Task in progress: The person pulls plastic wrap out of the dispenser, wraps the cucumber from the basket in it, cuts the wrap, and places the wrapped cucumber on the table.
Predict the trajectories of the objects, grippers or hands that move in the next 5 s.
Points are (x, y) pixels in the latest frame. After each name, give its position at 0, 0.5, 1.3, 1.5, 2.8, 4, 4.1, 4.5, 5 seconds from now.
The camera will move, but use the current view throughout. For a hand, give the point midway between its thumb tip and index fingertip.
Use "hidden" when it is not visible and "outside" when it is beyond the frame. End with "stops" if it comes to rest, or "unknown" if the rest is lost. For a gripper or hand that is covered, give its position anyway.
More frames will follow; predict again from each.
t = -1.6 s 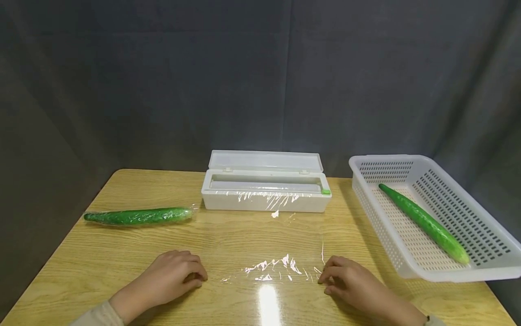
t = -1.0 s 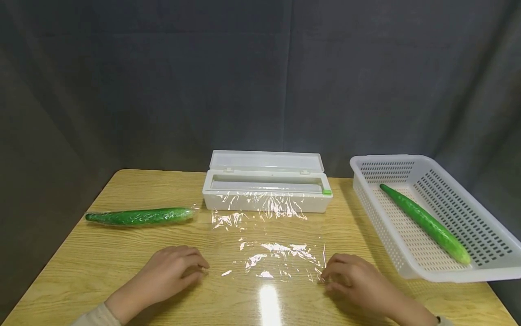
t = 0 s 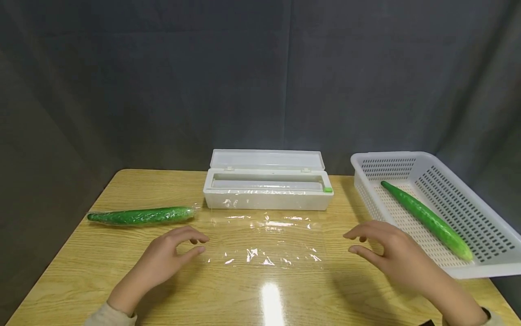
green cucumber: (427, 218) (427, 218) (427, 218) (427, 218) (427, 218) (414, 209) (412, 208) (413, 206) (416, 195)
left hand: (212, 240) (206, 227) (207, 229) stops
right hand: (345, 240) (363, 217) (373, 173) (376, 164) (407, 179) unknown

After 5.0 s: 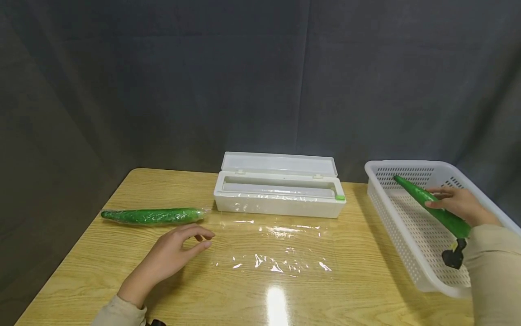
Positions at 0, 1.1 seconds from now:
green cucumber: (437, 208) (436, 194)
right hand: (418, 195) (409, 176)

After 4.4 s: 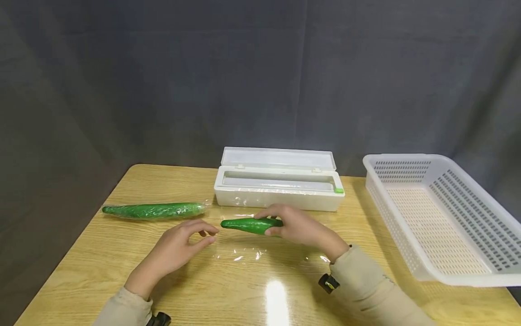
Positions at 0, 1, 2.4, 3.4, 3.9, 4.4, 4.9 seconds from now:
left hand: (221, 231) (220, 230) (220, 234) (222, 248) (222, 253) stops
right hand: (261, 222) (263, 230) (290, 226) (323, 238) (330, 250) (329, 261) (331, 262)

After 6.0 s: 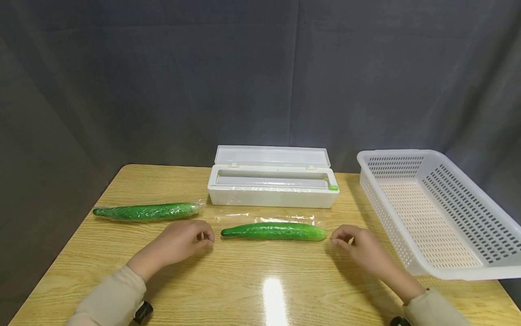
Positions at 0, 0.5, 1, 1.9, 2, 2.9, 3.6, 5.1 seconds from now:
green cucumber: (274, 231) (274, 231) (274, 231) (274, 231) (274, 231) (273, 231) (273, 229) (273, 220)
clear plastic wrap sheet: (272, 229) (272, 225) (272, 225) (271, 225) (272, 225) (271, 224) (271, 223) (272, 217)
left hand: (216, 239) (217, 229) (219, 225) (220, 227) (219, 226) (232, 228) (232, 227) (231, 214)
right hand: (329, 236) (327, 225) (324, 220) (320, 223) (321, 222) (311, 227) (310, 225) (314, 213)

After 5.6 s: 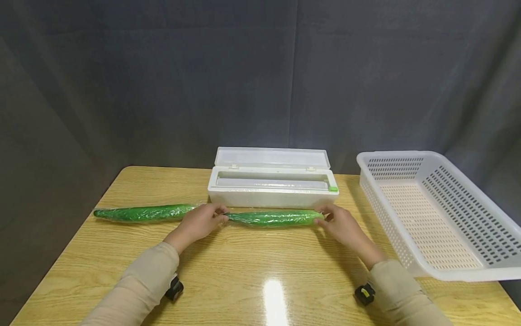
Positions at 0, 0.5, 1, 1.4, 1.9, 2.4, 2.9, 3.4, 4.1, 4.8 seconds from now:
clear plastic wrap sheet: (272, 216) (272, 215) (272, 215) (272, 216) (258, 214) stops
left hand: (232, 213) (233, 211) (233, 209) (231, 210) (226, 208) (225, 206) (227, 202) (234, 202) (270, 197) (310, 193)
right hand: (313, 213) (312, 211) (314, 209) (319, 207) (327, 195) (332, 184) (329, 181) (328, 184) stops

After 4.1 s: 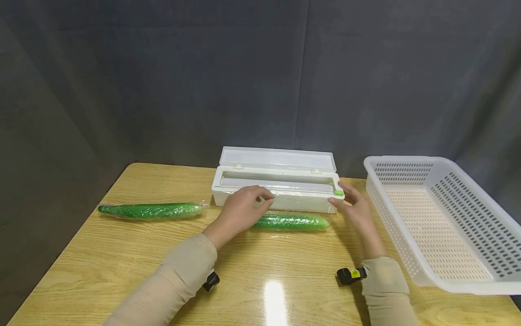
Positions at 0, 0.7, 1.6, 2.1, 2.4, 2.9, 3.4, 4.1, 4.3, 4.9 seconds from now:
left hand: (274, 198) (314, 196) (336, 189) (341, 189) (339, 190) (337, 191) stops

